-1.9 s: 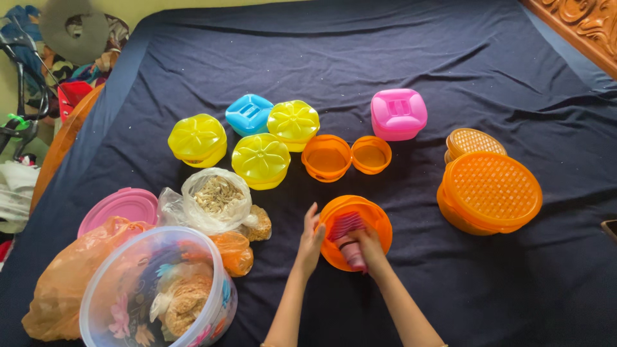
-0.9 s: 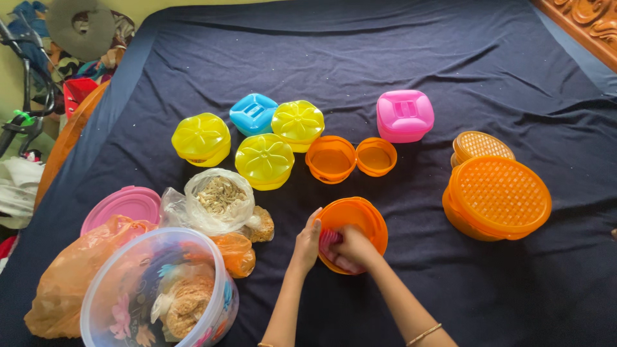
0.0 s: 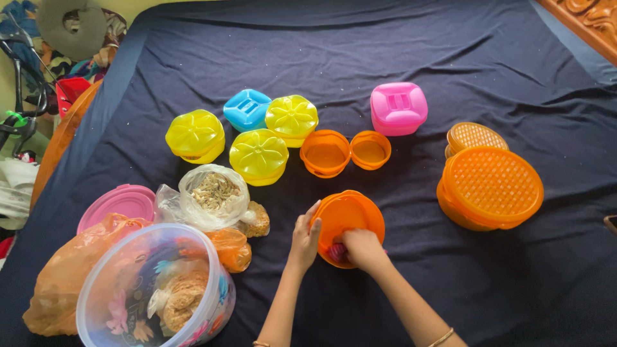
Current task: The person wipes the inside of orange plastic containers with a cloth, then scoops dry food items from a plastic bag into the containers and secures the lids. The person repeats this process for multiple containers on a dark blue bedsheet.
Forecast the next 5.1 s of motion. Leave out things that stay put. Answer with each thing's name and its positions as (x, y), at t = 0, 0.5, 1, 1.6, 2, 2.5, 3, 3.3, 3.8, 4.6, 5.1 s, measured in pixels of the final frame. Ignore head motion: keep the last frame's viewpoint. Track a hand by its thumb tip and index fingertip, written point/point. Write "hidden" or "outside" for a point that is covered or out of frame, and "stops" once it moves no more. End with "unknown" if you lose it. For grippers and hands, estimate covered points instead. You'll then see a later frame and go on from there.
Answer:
round orange plastic container: (348, 228) (360, 232) (361, 232) (354, 237) (359, 236) (357, 233) (341, 228) (335, 233) (331, 228) (325, 221) (327, 225)
pink striped cloth: (337, 252) (385, 244) (357, 233) (357, 211) (378, 209) (391, 210) (345, 202) (335, 203) (352, 201) (361, 241) (339, 217)
left hand: (320, 221)/(318, 204) (343, 224)/(335, 202) (346, 224)/(336, 201) (348, 227)/(336, 202) (353, 232)/(342, 206) (338, 227)/(328, 204) (327, 221)/(311, 190) (316, 209)/(316, 192) (307, 211)/(311, 194) (298, 216)/(292, 203) (310, 215)/(296, 206)
right hand: (340, 253)/(337, 245) (359, 240)/(366, 239) (356, 214)/(347, 215) (353, 217)/(351, 201) (368, 208)/(378, 198) (382, 210)/(389, 202) (347, 202)/(347, 192) (336, 201)/(337, 191) (348, 201)/(355, 192) (356, 232)/(364, 225) (345, 227)/(340, 209)

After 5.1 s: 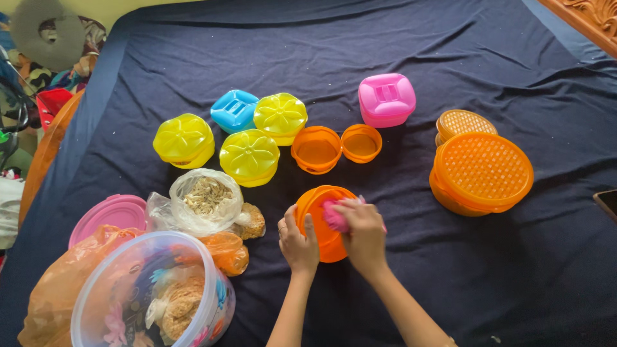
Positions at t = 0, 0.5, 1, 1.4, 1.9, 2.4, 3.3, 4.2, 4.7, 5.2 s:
round orange plastic container: (326, 224) (328, 224) (328, 224) (329, 224) (335, 226) (338, 230) (334, 225) (338, 226) (329, 217) (328, 214)
pink striped cloth: (337, 215) (319, 208) (333, 215) (335, 247) (320, 235) (348, 235) (360, 247) (354, 279) (310, 294) (485, 260)
left hand: (308, 215)/(295, 206) (308, 221)/(295, 209) (306, 222)/(294, 210) (301, 222)/(294, 211) (310, 225)/(300, 210) (314, 226)/(306, 211) (305, 220)/(300, 205) (307, 219)/(304, 205) (294, 211)/(295, 209) (303, 219)/(294, 212)
right hand: (344, 224)/(337, 208) (324, 210)/(322, 205) (341, 232)/(344, 224) (329, 238)/(328, 230) (322, 234)/(313, 224) (358, 234)/(357, 234) (370, 258)/(363, 250) (366, 279)/(352, 276) (323, 306)/(307, 301) (492, 256)/(491, 242)

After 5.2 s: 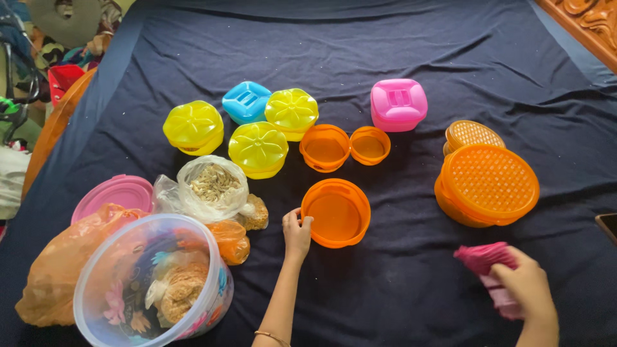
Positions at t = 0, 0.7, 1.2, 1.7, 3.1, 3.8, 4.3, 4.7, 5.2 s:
pink striped cloth: (492, 270) (498, 253) stops
handful of dried food pieces: hidden hidden hidden hidden (223, 187) (297, 188) (336, 202) (336, 216) (336, 216)
left hand: (310, 215)/(302, 208) (289, 216)/(275, 197) (279, 224)/(255, 207) (280, 220)/(250, 208) (277, 222)/(252, 207) (281, 197)/(289, 188) (304, 198)/(313, 190) (301, 199)/(308, 193) (293, 199)/(290, 183)
right hand: (497, 268)/(497, 253) (291, 217)/(284, 207) (212, 184)/(206, 172) (214, 191)/(204, 176) (208, 169)/(208, 170) (279, 182)/(279, 175) (337, 191)/(333, 186) (349, 191)/(341, 188) (347, 190)/(348, 185)

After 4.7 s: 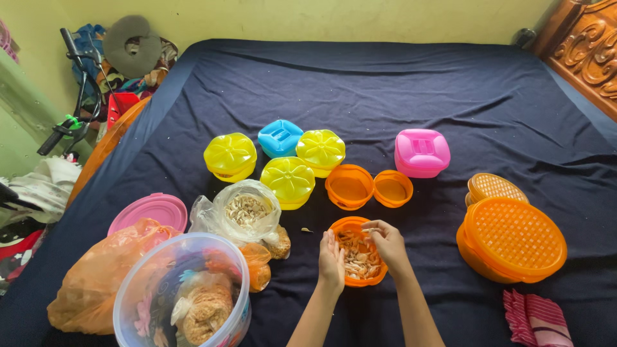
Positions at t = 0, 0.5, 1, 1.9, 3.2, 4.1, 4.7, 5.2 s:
handful of dried food pieces: hidden hidden hidden hidden hidden (258, 207) (352, 230) (357, 253)
left hand: (324, 235)/(329, 229) (315, 234)/(314, 218) (332, 231)/(330, 224) (230, 210)/(233, 198) (235, 217)/(241, 215) (242, 208)/(247, 195) (334, 222)/(345, 211) (329, 226)/(340, 221)
right hand: (371, 231)/(363, 228) (370, 229)/(371, 225) (372, 228)/(372, 219) (258, 206)/(248, 201) (235, 216)/(234, 219) (270, 200)/(260, 196) (365, 223)/(356, 216) (383, 224)/(371, 218)

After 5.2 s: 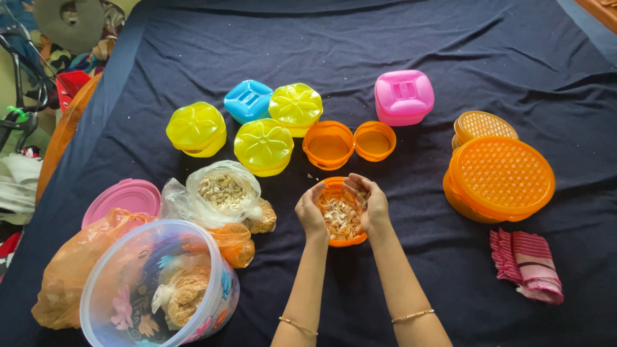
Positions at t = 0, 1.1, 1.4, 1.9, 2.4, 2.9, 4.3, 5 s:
pink striped cloth: (526, 264) (526, 264) (526, 264) (526, 264) (526, 264) (526, 264) (335, 222) (360, 187)
orange patterned lid: (486, 128) (486, 128) (486, 128) (486, 128) (483, 125) (413, 135) (365, 216) (347, 209)
left hand: (308, 190)/(320, 183) (338, 196)/(332, 191) (334, 193)/(327, 177) (344, 195)/(340, 189) (336, 194)/(336, 190) (328, 187)/(315, 162) (319, 202)/(334, 205) (323, 192)/(331, 193)
right hand: (365, 181)/(352, 176) (345, 185)/(353, 190) (358, 186)/(354, 172) (430, 120)/(447, 104) (461, 113)/(465, 111) (452, 150)/(449, 148) (343, 233)/(330, 212) (368, 193)/(362, 173)

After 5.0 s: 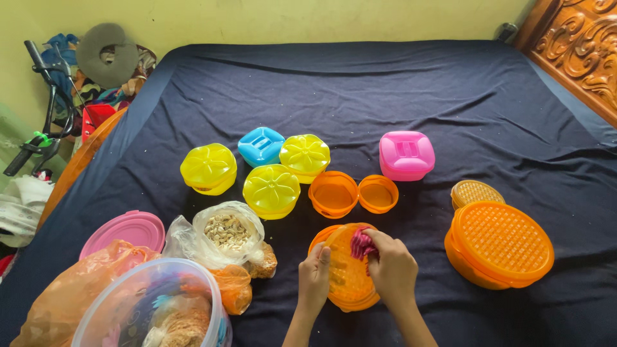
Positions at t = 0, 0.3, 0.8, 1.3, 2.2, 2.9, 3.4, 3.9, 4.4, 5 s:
pink striped cloth: (362, 244) (359, 275) (341, 265) (329, 272) (391, 263) (320, 283) (364, 250) (320, 283) (353, 253) (350, 248)
orange patterned lid: (349, 265) (339, 250) (344, 254) (353, 274) (342, 257) (350, 277) (336, 271) (342, 266) (328, 258) (346, 265)
left hand: (327, 247)/(333, 247) (303, 242)/(315, 237) (302, 248)/(318, 243) (306, 253)/(326, 248) (307, 257)/(308, 246) (305, 258)/(320, 251) (306, 256)/(311, 246) (304, 256)/(311, 248) (301, 249)/(306, 242) (316, 255)/(323, 248)
right hand: (370, 251)/(365, 231) (358, 274)/(358, 269) (343, 268)/(338, 250) (343, 281)/(326, 261) (386, 257)/(382, 258) (323, 296)/(320, 263) (369, 259)/(371, 231) (332, 293)/(324, 263) (359, 262)/(357, 235) (357, 255)/(356, 229)

